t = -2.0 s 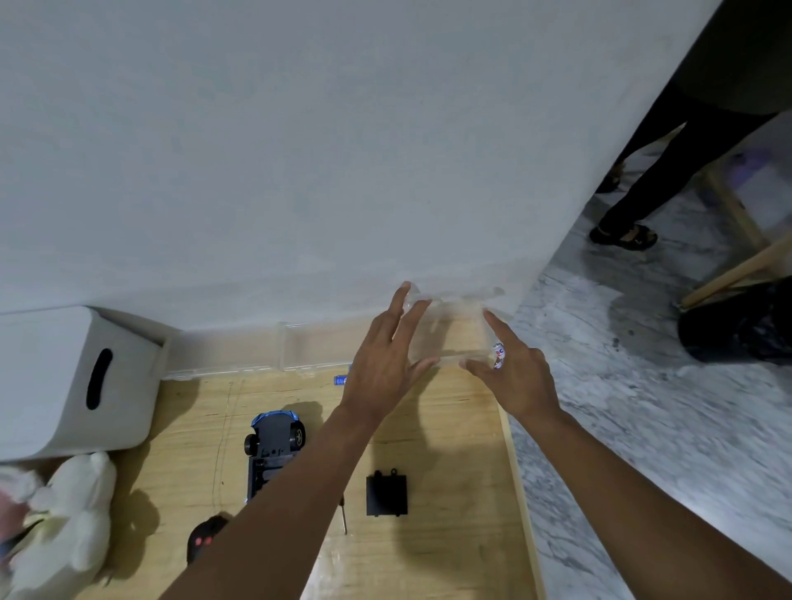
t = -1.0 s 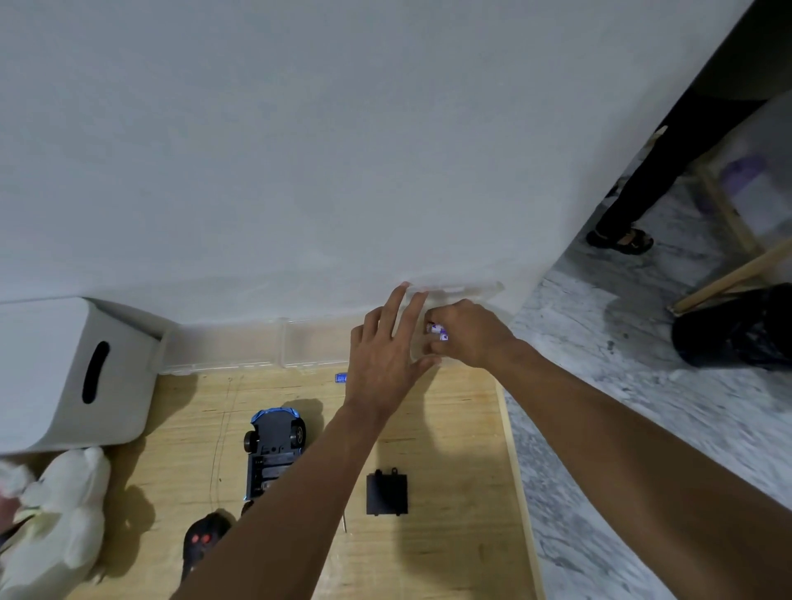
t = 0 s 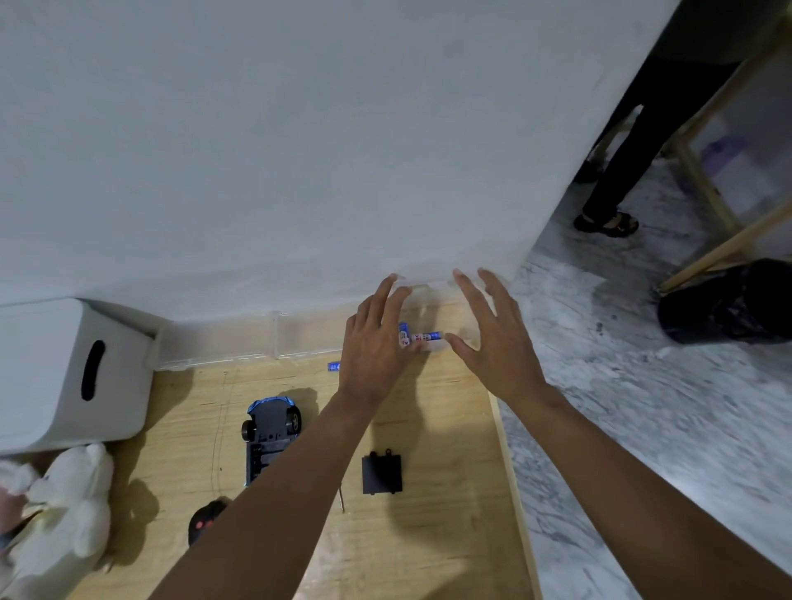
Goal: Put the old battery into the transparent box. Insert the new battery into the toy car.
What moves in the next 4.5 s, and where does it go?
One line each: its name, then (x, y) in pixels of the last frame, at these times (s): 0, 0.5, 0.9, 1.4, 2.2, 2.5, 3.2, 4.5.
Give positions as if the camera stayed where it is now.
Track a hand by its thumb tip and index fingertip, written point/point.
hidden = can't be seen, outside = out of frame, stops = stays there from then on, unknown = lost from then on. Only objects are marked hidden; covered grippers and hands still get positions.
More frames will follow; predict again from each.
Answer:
blue toy car: (271, 437) (271, 437) (271, 437) (271, 437) (280, 454) (282, 449) (271, 425) (273, 431)
new blue batteries: (334, 366) (334, 366) (334, 366) (334, 366) (334, 366) (334, 366) (341, 362) (346, 383)
small transparent box: (443, 315) (441, 320) (438, 320) (433, 315) (422, 325) stops
left hand: (431, 339)/(406, 289) (417, 354)/(409, 303) (416, 355)/(408, 326) (423, 347)/(413, 324) (276, 498)/(263, 407) (273, 491)/(271, 397) (261, 463)/(255, 375) (265, 471)/(256, 380)
right hand: (449, 334)/(464, 273) (452, 350)/(460, 302) (456, 353)/(456, 325) (454, 350)/(457, 328) (372, 401)/(353, 380) (341, 384)/(343, 366) (344, 384)/(356, 383) (347, 386)/(356, 380)

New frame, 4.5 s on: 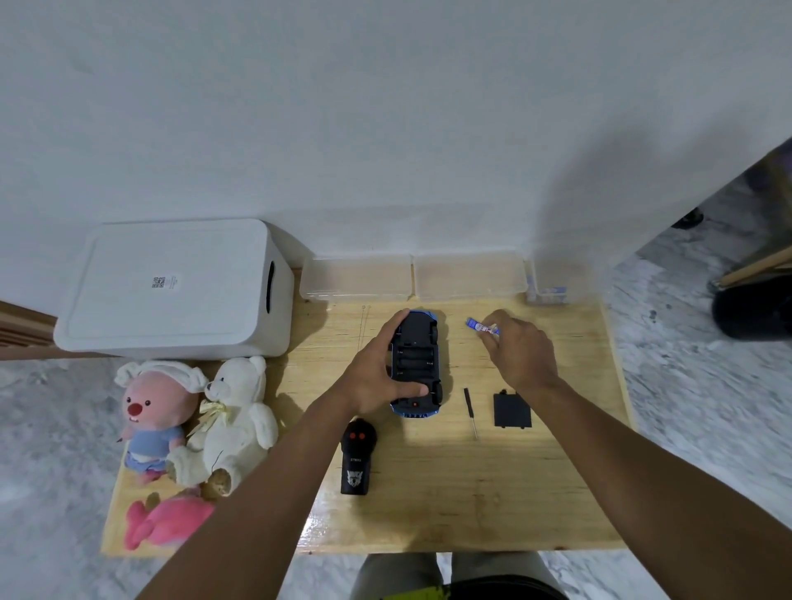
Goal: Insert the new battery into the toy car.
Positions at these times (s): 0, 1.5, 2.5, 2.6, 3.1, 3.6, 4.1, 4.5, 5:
blue toy car: (416, 362) (426, 358) (427, 365) (427, 364) (425, 365) (426, 365) (434, 356) (439, 358) (446, 357)
new blue batteries: (483, 327) (434, 345) (420, 350) (422, 357) (415, 354) (424, 360) (429, 347) (438, 349) (451, 350)
left hand: (421, 394)/(410, 313) (434, 389)/(407, 303) (434, 396)/(410, 309) (433, 396)/(408, 308) (432, 398)/(407, 311) (434, 399)/(409, 312) (439, 388)/(418, 300) (441, 388)/(419, 300) (445, 394)/(428, 300)
right hand: (484, 329)/(490, 325) (436, 340)/(447, 347) (430, 361)/(437, 353) (432, 370)/(429, 356) (419, 365)/(417, 353) (425, 366)/(410, 351) (419, 358)/(416, 346) (433, 357)/(449, 345) (468, 358)/(467, 332)

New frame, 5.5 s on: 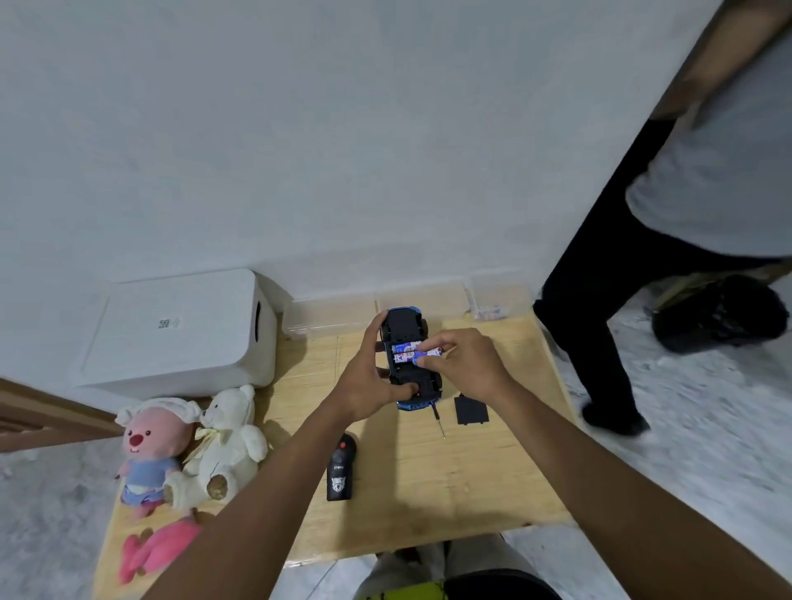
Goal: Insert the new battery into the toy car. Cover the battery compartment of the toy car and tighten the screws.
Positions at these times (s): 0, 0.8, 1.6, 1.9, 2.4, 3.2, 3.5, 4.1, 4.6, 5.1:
blue toy car: (411, 359) (406, 354) (415, 384) (419, 385) (417, 368) (403, 366) (403, 366) (388, 366) (386, 364) (394, 360)
black battery cover: (470, 409) (470, 409) (472, 408) (474, 387) (420, 366) (403, 363) (401, 363) (387, 363) (385, 360) (392, 354)
small black screwdriver: (437, 416) (437, 416) (437, 416) (437, 416) (437, 416) (437, 416) (437, 416) (437, 416) (441, 351) (401, 305)
new blue batteries: (412, 353) (405, 351) (414, 381) (418, 382) hidden hidden hidden hidden hidden hidden
left hand: (413, 391)/(391, 312) (411, 384)/(383, 309) (417, 414)/(397, 345) (419, 417)/(400, 347) (418, 404)/(399, 330) (404, 400)/(387, 327) (403, 397)/(385, 326) (390, 399)/(371, 332) (388, 395)/(370, 328) (393, 388)/(377, 321)
right hand: (417, 360)/(420, 348) (417, 355)/(424, 356) (476, 427)/(471, 395) (470, 408)/(477, 382) (419, 383)/(419, 351) (405, 374)/(403, 349) (397, 365)/(399, 348) (434, 389)/(443, 381) (442, 358)/(443, 349) (409, 309)/(405, 302)

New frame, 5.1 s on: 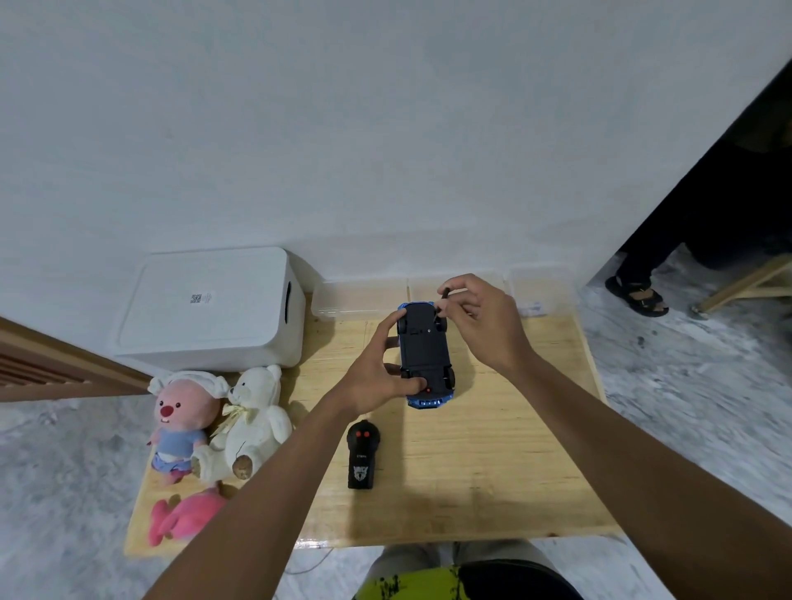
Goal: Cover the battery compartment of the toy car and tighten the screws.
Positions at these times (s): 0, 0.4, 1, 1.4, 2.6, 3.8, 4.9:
blue toy car: (426, 355) (426, 352) (428, 348) (429, 347) (402, 332) (398, 323) (410, 329)
black battery cover: (426, 350) (426, 347) (426, 345) (429, 344) (402, 328) (397, 319) (408, 325)
small black screwdriver: (442, 302) (443, 300) (434, 295) (433, 288) (395, 279) (391, 258) (401, 268)
left hand: (423, 385)/(410, 312) (424, 381)/(412, 309) (426, 380)/(411, 307) (429, 380)/(413, 305) (400, 362)/(387, 288) (396, 355)/(384, 279) (407, 361)/(392, 282)
right hand: (447, 303)/(443, 296) (449, 303)/(444, 295) (438, 300)/(427, 282) (432, 286)/(428, 279) (415, 270)/(420, 267) (407, 259)/(413, 257) (417, 263)/(421, 262)

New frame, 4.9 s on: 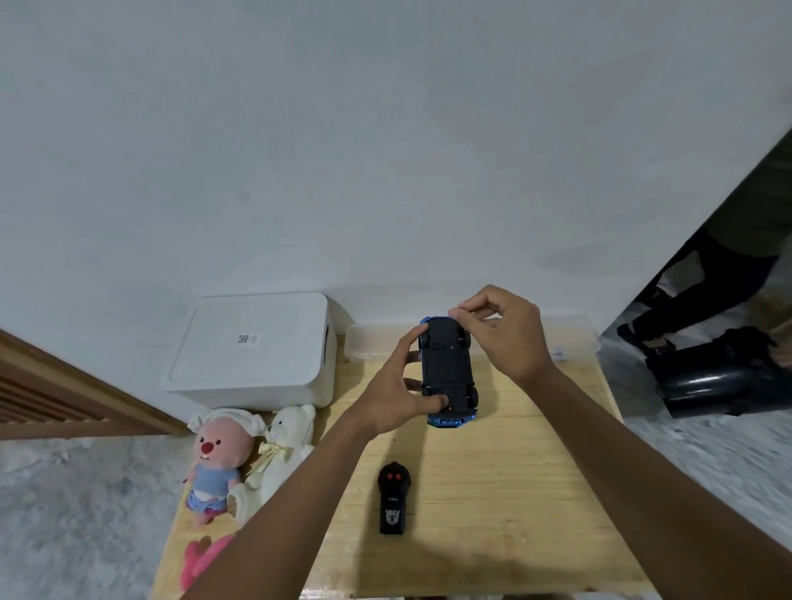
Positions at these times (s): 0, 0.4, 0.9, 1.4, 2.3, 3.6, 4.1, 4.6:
small black screwdriver: (458, 317) (457, 323) (461, 324) (463, 323) (470, 317) (489, 367) (485, 366) (498, 381)
left hand: (446, 402)/(431, 327) (445, 408)/(429, 332) (449, 409)/(435, 333) (454, 409)/(437, 333) (460, 402)/(442, 327) (421, 356)/(419, 323) (439, 350)/(436, 325) (445, 358)/(444, 340)
right hand: (456, 311)/(460, 309) (458, 315)/(463, 315) (460, 316)/(464, 315) (468, 324)/(461, 314) (477, 318)/(466, 305) (451, 363)/(449, 329) (443, 365)/(452, 331) (460, 377)/(468, 334)

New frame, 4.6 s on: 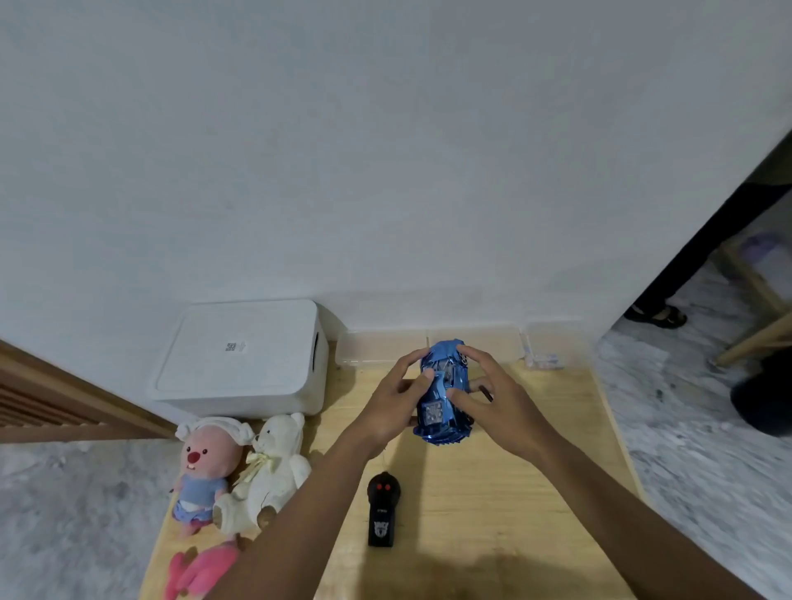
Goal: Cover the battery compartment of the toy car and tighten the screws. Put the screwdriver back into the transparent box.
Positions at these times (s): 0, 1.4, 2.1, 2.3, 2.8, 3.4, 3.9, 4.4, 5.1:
blue toy car: (443, 392) (470, 479) stops
small black screwdriver: (486, 393) hidden hidden hidden hidden (421, 340) (398, 351) (389, 346) (388, 358)
left hand: (433, 369)/(433, 350) (372, 375)/(356, 341) (369, 365)/(350, 327) (370, 363)/(350, 318) (371, 345)/(347, 314) (379, 356)/(343, 317) (377, 354)/(343, 318) (376, 355)/(344, 316) (377, 365)/(347, 328)
right hand: (448, 388)/(457, 345) (427, 373)/(424, 342) (404, 359)/(404, 334) (403, 348)/(412, 334) (400, 326)/(411, 315) (416, 339)/(417, 333) (404, 344)/(413, 346) (391, 350)/(395, 343) (411, 346)/(404, 337)

